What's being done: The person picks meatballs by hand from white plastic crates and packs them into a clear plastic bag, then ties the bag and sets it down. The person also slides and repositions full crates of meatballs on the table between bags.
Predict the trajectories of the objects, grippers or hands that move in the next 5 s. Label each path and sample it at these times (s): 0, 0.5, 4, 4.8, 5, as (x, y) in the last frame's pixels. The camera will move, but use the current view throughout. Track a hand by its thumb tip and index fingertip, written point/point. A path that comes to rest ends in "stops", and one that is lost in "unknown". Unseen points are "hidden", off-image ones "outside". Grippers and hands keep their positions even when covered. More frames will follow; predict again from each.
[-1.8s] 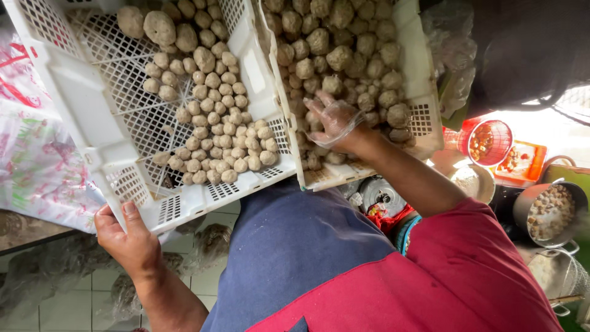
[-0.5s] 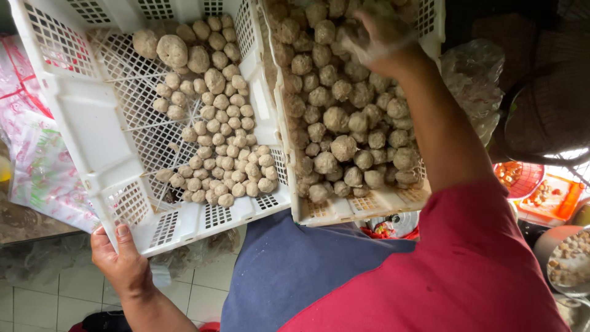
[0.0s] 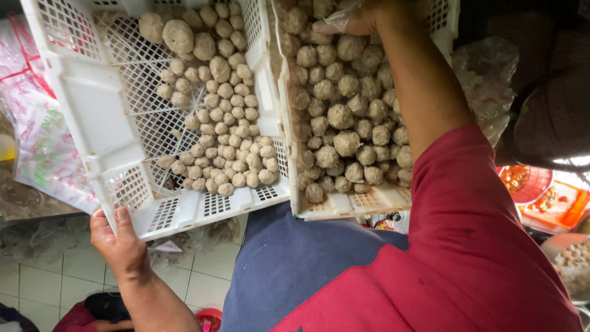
clear printed plastic bag: (166, 247) (164, 247) hidden (107, 215) (108, 217)
white plastic crate of small meatballs: (171, 111) (166, 116) (202, 117) (229, 118) (231, 123)
left hand: (120, 209)/(116, 202) (121, 212)/(116, 204) (131, 200)/(131, 196) (142, 197)/(132, 192) (141, 197)/(132, 194)
right hand: (340, 38)/(358, 28) (324, 171)/(323, 126) (298, 77)/(302, 50) (246, 156)/(242, 153) (246, 92)/(227, 75)

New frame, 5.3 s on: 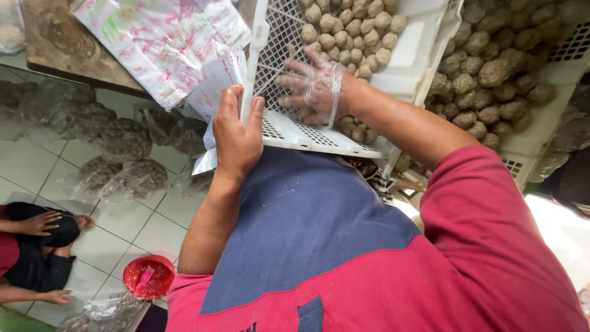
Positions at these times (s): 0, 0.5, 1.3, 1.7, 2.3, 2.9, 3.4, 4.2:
blue plastic colander: hidden hidden (387, 288) (387, 288) (387, 288) (381, 290) (380, 299) (353, 298)
clear printed plastic bag: (214, 101) (214, 97) (215, 135) (260, 158) (351, 237) (353, 255) (377, 284) (322, 275)
white plastic crate of small meatballs: (341, 60) (335, 60) (308, 26) stops
left hand: (259, 98)/(247, 91) (258, 99)/(245, 91) (206, 122)/(201, 112) (252, 159)/(244, 160) (351, 247)/(340, 238) (370, 250)/(369, 245) (395, 290)/(389, 281) (344, 270)/(352, 255)

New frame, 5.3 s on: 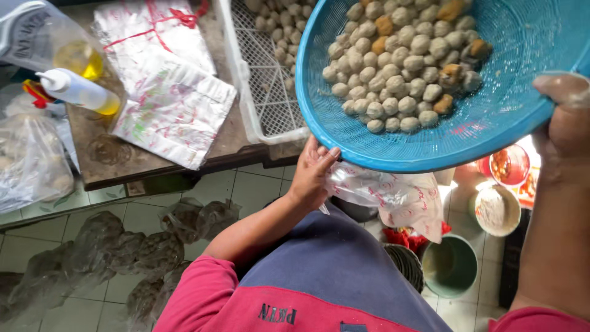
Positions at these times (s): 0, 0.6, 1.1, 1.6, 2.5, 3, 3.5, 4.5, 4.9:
blue plastic colander: (438, 65) (376, 33) (383, 32) (392, 28) (485, 188) (425, 295) (454, 292) (450, 264) (450, 264)
clear printed plastic bag: (392, 196) (325, 214) (307, 204) (324, 178) (349, 213) (373, 205) (349, 225) (273, 215) (231, 204)
left hand: (339, 150)/(333, 124) (315, 143)/(323, 141) (321, 140)/(331, 138) (341, 132)/(352, 128) (397, 191)/(405, 194) (369, 187)/(365, 171) (347, 212)/(347, 194) (250, 203)/(250, 195) (215, 192)/(217, 185)
right hand: (534, 91)/(572, 51) outside outside outside (540, 300)/(584, 320) (451, 331)/outside (487, 316)/(479, 331) (400, 267)/(409, 263) (425, 179)/(427, 181)

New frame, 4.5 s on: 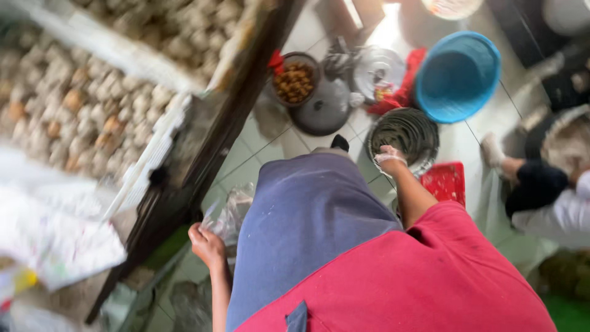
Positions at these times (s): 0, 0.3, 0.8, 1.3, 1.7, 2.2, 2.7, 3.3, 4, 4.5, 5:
clear printed plastic bag: (230, 214) (187, 243) (110, 263) (92, 253) (94, 255) (100, 255) (86, 253) (90, 217) (98, 253) stops
white plastic crate of small meatballs: (83, 120) (83, 120) (97, 101) (110, 104) (108, 102) (110, 101) (111, 131) (109, 145) (115, 114) (106, 104) (118, 108)
left hand: (201, 227)/(197, 220) (164, 248)/(162, 241) (82, 200)/(65, 210) (82, 193)/(70, 197) (82, 191)/(69, 194) (84, 187)/(70, 191) (91, 201)/(79, 204) (92, 218)/(82, 216) (80, 191)/(64, 195) (78, 187)/(61, 192) (84, 188)/(69, 192)
right hand: (367, 150)/(375, 137) (299, 66)/(303, 67) (139, 138)/(111, 152) (61, 130)/(40, 110) (153, 139)/(135, 151) (120, 117)/(91, 126) outside (229, 22)/outside (143, 101)/(130, 99) (138, 99)/(137, 102) (97, 86)/(89, 81)

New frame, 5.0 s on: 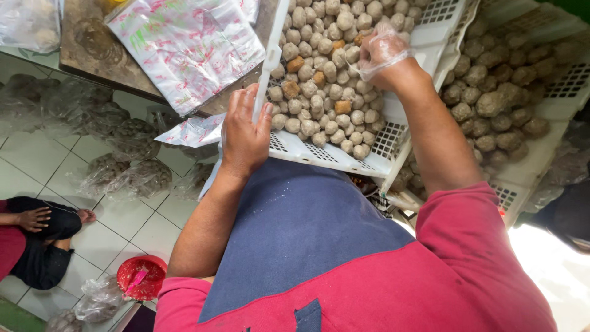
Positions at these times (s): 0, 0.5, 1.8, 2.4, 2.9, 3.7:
clear printed plastic bag: (195, 134) (195, 134) (194, 139) (194, 137) (198, 147) (195, 147)
white plastic crate of small meatballs: (341, 83) (351, 79) (333, 91) (344, 66) (324, 77) (321, 89)
left hand: (269, 105)/(258, 84) (268, 105)/(257, 84) (261, 111)/(252, 93) (261, 105)/(253, 85) (244, 104)/(240, 87) (244, 103)/(242, 88)
right hand: (362, 61)/(366, 52) (372, 53)/(363, 33) (422, 174)/(449, 151) (421, 167)/(436, 148) (421, 146)/(428, 131) (419, 154)/(416, 147)

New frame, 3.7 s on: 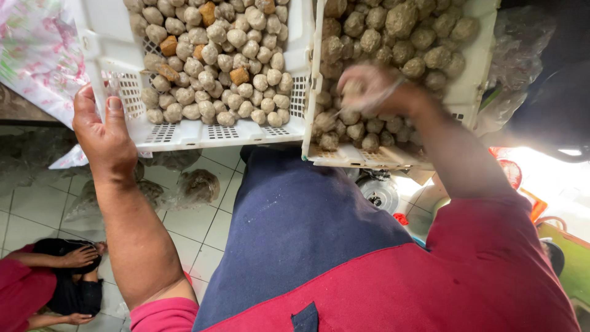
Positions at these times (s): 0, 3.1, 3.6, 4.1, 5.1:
clear printed plastic bag: (72, 159) (82, 166) (77, 162) (83, 167) (73, 158)

